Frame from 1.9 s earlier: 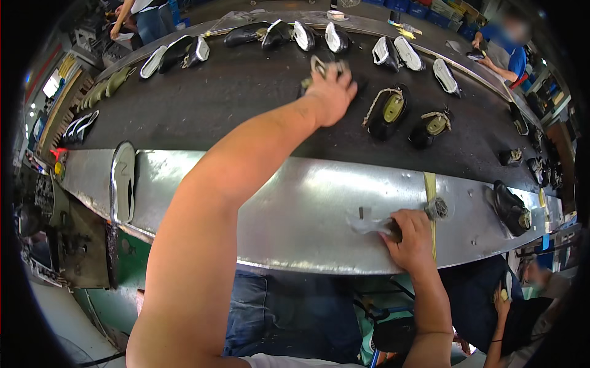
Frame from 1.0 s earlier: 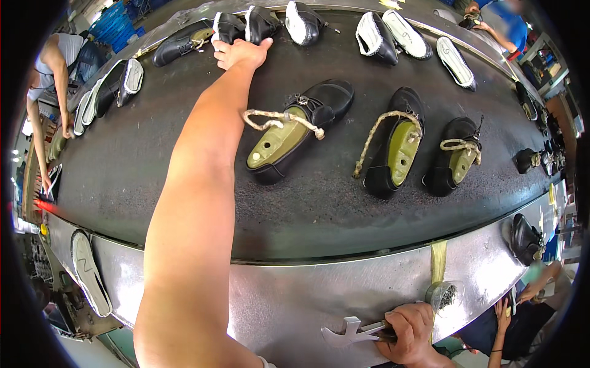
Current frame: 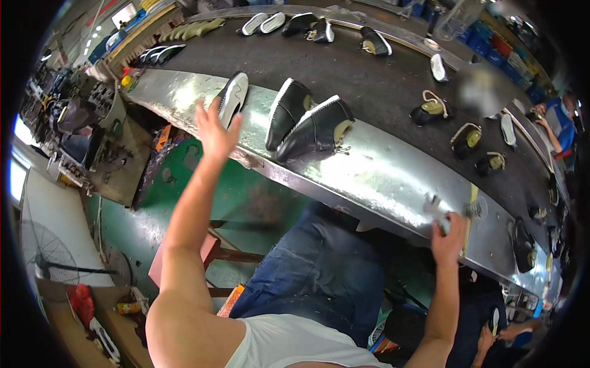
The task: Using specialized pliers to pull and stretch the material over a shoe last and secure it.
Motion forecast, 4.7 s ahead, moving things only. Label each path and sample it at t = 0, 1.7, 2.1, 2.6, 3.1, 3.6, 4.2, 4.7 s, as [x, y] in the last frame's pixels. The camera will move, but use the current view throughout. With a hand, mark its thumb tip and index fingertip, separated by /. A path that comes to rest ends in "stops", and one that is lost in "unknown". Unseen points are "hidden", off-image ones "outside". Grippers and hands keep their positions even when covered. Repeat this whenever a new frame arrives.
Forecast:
metal lasting pliers: [437, 213] [329, 272] [367, 290] [345, 294] [355, 307] [355, 295] [350, 313] [336, 307]
black shoe on last: [231, 99] [328, 304] [326, 298] [323, 297] [327, 298] [330, 286] [337, 289] [336, 295]
left hand: [239, 116]/[213, 98] [344, 279]/[351, 267] [338, 278]/[345, 264] [332, 273]/[340, 261] [338, 271]/[345, 260] [330, 278]/[331, 266] [318, 308]/[323, 277] [322, 306]/[325, 282]
right hand: [435, 223]/[448, 214] [346, 284]/[348, 271] [356, 304]/[356, 300] [337, 309]/[337, 309] [350, 322]/[352, 320] [346, 310]/[351, 311] [348, 327]/[355, 318] [354, 319]/[356, 308]

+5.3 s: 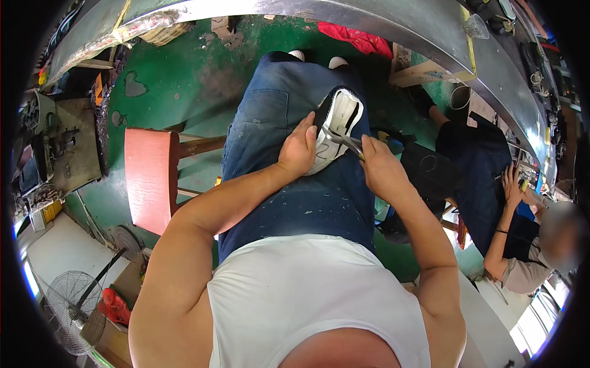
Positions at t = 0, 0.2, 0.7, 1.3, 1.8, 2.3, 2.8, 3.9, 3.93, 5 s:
metal lasting pliers: [345, 142] [355, 150] [357, 136] [369, 147] [379, 156] [352, 150] [339, 147] [375, 112] [369, 109] [366, 143]
black shoe on last: [334, 129] [340, 132] [337, 133] [335, 125] [338, 118] [339, 140] [327, 135] [338, 135] [338, 135] [321, 123]
left hand: [313, 129]/[312, 113] [323, 144]/[329, 120] [324, 150]/[339, 130] [305, 156]/[311, 114] [367, 90]/[359, 68] [319, 145]/[319, 140] [319, 128]/[319, 116] [333, 137]/[344, 116] [334, 138]/[345, 118] [305, 143]/[304, 110]
right hand: [362, 163]/[364, 145] [366, 168]/[369, 154] [360, 147]/[368, 146] [360, 170]/[360, 167] [370, 175]/[369, 172] [367, 174]/[366, 153] [345, 168]/[351, 164] [371, 131]/[369, 141] [368, 127]/[368, 137] [364, 159]/[357, 165]

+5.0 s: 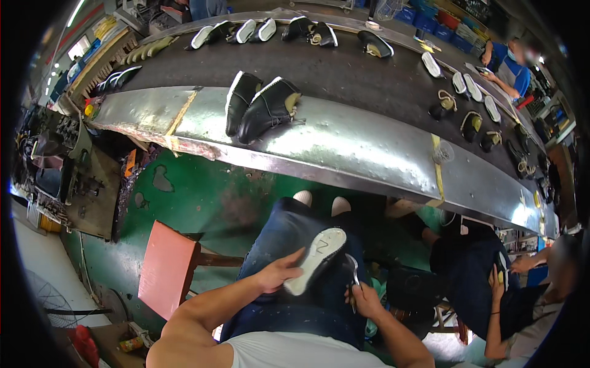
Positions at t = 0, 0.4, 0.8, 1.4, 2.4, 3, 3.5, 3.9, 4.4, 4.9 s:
metal lasting pliers: [354, 274] [349, 271] [355, 270] [345, 270] [360, 265] [362, 271] [330, 274] [333, 270] [336, 270] [332, 275]
black shoe on last: [315, 260] [348, 96] [343, 73] [384, 94] stops
black shoe on last: [240, 101] [240, 101] [240, 101] [240, 101] [322, 264] [316, 261] [311, 272] stops
left hand: [302, 275]/[304, 249] [335, 97]/[329, 84] [340, 93]/[342, 83] [249, 137]/[236, 105] [311, 285]/[305, 249] [319, 240]/[321, 219] [314, 249]/[320, 232] [318, 246]/[324, 233] [318, 246]/[325, 234] [317, 256]/[325, 241]
right hand: [351, 287]/[347, 292] [354, 282]/[344, 289] [360, 281]/[347, 289] [350, 278]/[339, 284] [362, 273]/[348, 279] [353, 287]/[350, 285] [332, 296]/[331, 290] [331, 289]/[327, 285] [334, 286]/[330, 281] [337, 292]/[339, 285]

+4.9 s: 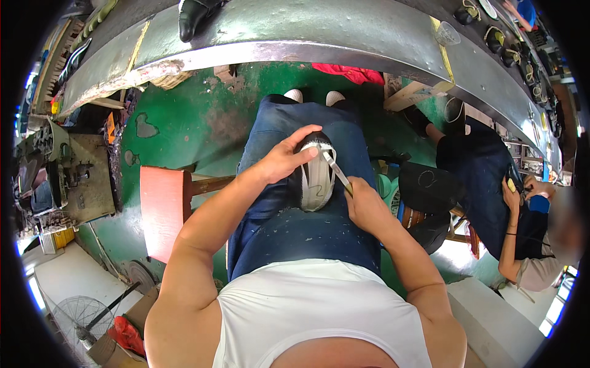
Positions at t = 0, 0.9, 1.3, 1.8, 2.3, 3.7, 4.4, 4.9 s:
metal lasting pliers: [337, 171] [353, 144] [336, 145] [322, 143] [358, 163] [335, 188] [347, 176] [364, 174]
black shoe on last: [316, 172] [336, 175] [320, 179] [305, 166] [328, 179] [327, 172] stops
left hand: [316, 149]/[323, 130] [321, 188]/[319, 156] [293, 127]/[297, 134] [301, 167]/[297, 151] [314, 184]/[325, 167] [313, 186]/[313, 164] [313, 169]/[313, 154] [323, 183]/[336, 165]
right hand: [346, 191]/[347, 182] [340, 184]/[342, 167] [337, 185]/[331, 164] [316, 172]/[325, 156] [342, 188]/[352, 171] [364, 200]/[362, 190] [364, 192]/[361, 173] [372, 193]/[371, 186]

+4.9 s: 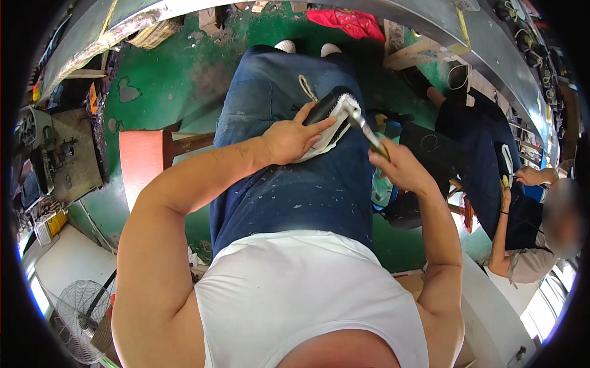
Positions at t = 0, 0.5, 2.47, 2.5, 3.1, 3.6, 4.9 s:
metal lasting pliers: [365, 132] [341, 136] [333, 116] [334, 118] [339, 130] [346, 106] outside
left hand: [318, 139]/[334, 120] [309, 143]/[297, 112] [311, 123]/[300, 97] [311, 124]/[301, 96] [315, 124]/[319, 96] [321, 133]/[312, 98] unknown
right hand: [373, 154]/[372, 146] [345, 148]/[353, 147] [330, 139]/[331, 146] [330, 137]/[330, 145] [337, 147]/[333, 153] [348, 115]/[349, 128] outside

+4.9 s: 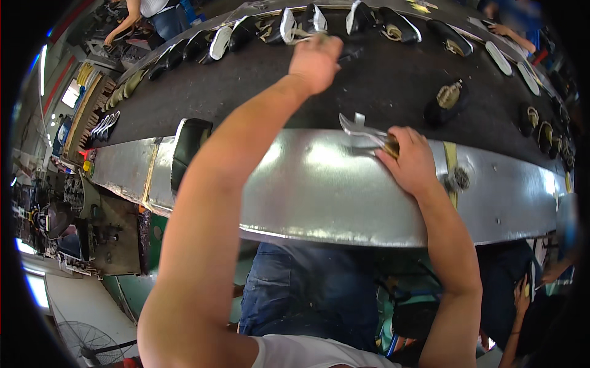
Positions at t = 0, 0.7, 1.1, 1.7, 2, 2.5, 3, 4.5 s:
metal lasting pliers: [369, 136] [373, 157] [376, 160] [365, 148] [360, 137] [359, 132] [355, 178] [310, 324]
black shoe on last: [330, 51] [355, 68] [355, 68] [355, 68] [355, 68] [355, 68] [355, 68] hidden
black shoe on last: [189, 152] [189, 152] [189, 152] [189, 152] [189, 152] [189, 152] [180, 152] [292, 323]
black shoe on last: [289, 25] [288, 24] [281, 34] [276, 43] [234, 56] [168, 159] [187, 133] [187, 133]
black shoe on last: [244, 32] [244, 32] [244, 32] [247, 31] [207, 46] [147, 153] [152, 160] [152, 160]
left hand: [333, 67]/[333, 50] [298, 33]/[270, 33] [265, 40]/[251, 36] [246, 37]/[241, 45] [200, 50]/[200, 59] [137, 182]/[139, 190] [162, 162]/[165, 156] [286, 306]/[293, 286]
right hand: [380, 154]/[391, 135] [385, 172]/[395, 145] [386, 177]/[394, 146] [377, 165]/[386, 142] [372, 156]/[383, 136] [367, 148]/[380, 129] [361, 194]/[375, 177] [310, 341]/[307, 333]

